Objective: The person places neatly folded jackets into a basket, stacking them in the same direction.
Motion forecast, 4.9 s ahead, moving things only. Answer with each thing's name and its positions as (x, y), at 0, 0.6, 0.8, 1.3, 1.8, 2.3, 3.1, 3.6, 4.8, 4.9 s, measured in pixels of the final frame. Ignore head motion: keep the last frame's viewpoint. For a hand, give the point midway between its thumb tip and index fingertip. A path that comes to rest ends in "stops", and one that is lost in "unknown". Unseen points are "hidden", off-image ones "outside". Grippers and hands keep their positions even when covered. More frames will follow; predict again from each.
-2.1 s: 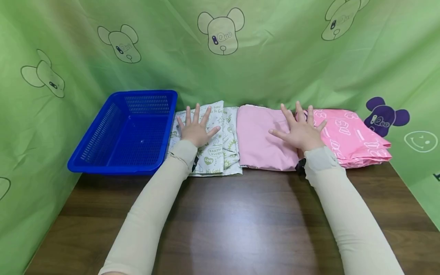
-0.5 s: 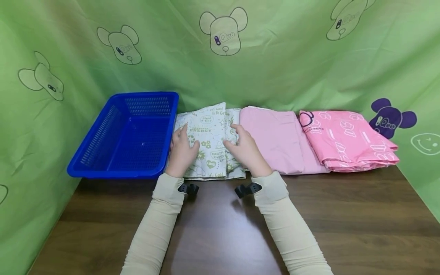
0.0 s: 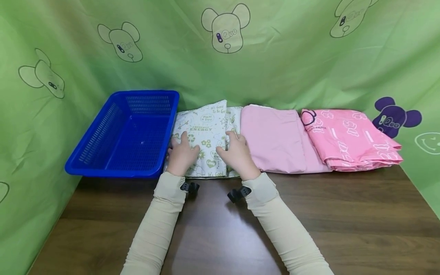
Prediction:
left hand: (203, 138) (200, 138) (197, 137) (194, 137) (191, 137) (191, 136) (192, 134) (194, 133) (205, 126) (205, 125)
right hand: (234, 139) (240, 139) (237, 140) (234, 140) (237, 139) (232, 138) (230, 135) (228, 137) (232, 131) (232, 130)

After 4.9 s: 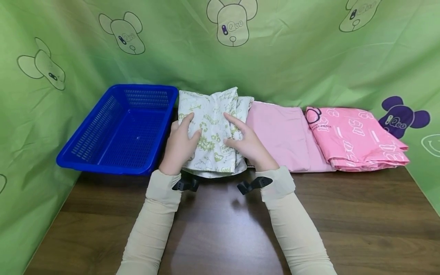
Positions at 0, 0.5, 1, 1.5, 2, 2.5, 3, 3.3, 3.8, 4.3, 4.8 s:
white folded jacket with green print: (212, 132) (205, 130) (185, 130) (155, 122) (134, 116) (123, 115) (122, 121) (120, 128) (120, 133) (117, 134) (117, 134)
left hand: (208, 121) (197, 120) (172, 118) (139, 109) (118, 102) (106, 103) (109, 108) (112, 113) (119, 122) (127, 116) (153, 115)
right hand: (236, 126) (231, 125) (218, 123) (195, 114) (176, 107) (159, 114) (156, 123) (157, 126) (164, 132) (178, 136) (202, 143)

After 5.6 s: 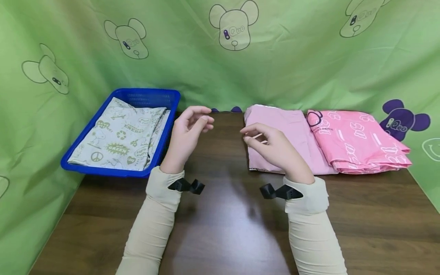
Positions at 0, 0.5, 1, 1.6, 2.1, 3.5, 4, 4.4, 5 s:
plain light pink folded jacket: (283, 140) (283, 140) (283, 140) (283, 140) (279, 139) (266, 138) (265, 137) (265, 137) (259, 141)
left hand: (221, 114) (238, 123) (251, 135) (259, 145) (261, 148) (247, 144) (247, 141) (245, 141) (244, 144)
right hand: (255, 135) (280, 127) (299, 129) (306, 135) (302, 138) (292, 138) (297, 140) (297, 136) (288, 136)

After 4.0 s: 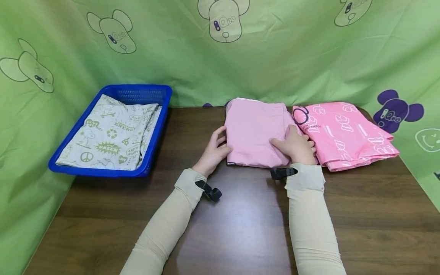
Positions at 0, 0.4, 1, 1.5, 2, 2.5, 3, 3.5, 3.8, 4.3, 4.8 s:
plain light pink folded jacket: (258, 133) (258, 133) (252, 137) (247, 140) (243, 138) (242, 135) (239, 128) (237, 122) (234, 120) (227, 118) (217, 118)
left hand: (241, 137) (240, 137) (238, 139) (238, 138) (236, 135) (236, 132) (232, 125) (229, 118) (226, 116) (217, 112) (203, 108)
right hand: (291, 135) (292, 130) (282, 131) (276, 130) (272, 131) (269, 131) (268, 126) (270, 119) (270, 117) (266, 117) (252, 121)

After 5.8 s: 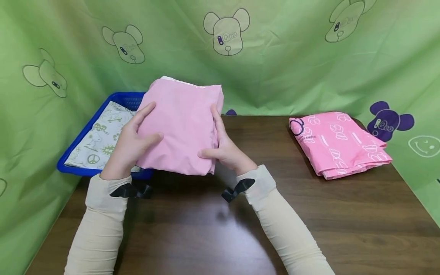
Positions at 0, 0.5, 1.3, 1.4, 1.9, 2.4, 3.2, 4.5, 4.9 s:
plain light pink folded jacket: (179, 126) (155, 126) (127, 123) (126, 125) (120, 128) (119, 132) (120, 137) stops
left hand: (170, 118) (145, 116) (114, 113) (112, 114) (108, 117) (111, 119) unknown
right hand: (218, 128) (194, 124) (170, 120) (169, 121) (160, 125) (152, 136) (158, 157) (174, 156) (199, 157)

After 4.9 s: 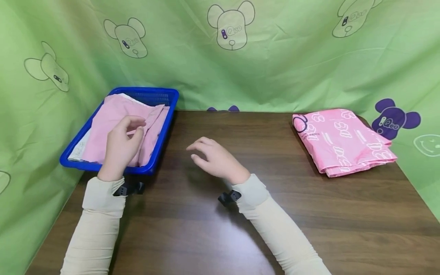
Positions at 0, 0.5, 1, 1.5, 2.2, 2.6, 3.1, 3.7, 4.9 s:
bright pink folded jacket with white lettering: (343, 141) (343, 141) (343, 141) (343, 141) (343, 141) (343, 141) (337, 142) (332, 142) (300, 143)
left hand: (154, 123) (187, 129) (210, 130) (241, 138) (275, 142) (290, 145) (307, 146) (306, 148) (284, 140)
right hand: (201, 153) (228, 147) (262, 129) (306, 116) (328, 116) (340, 118) (356, 120) (359, 127) (330, 136)

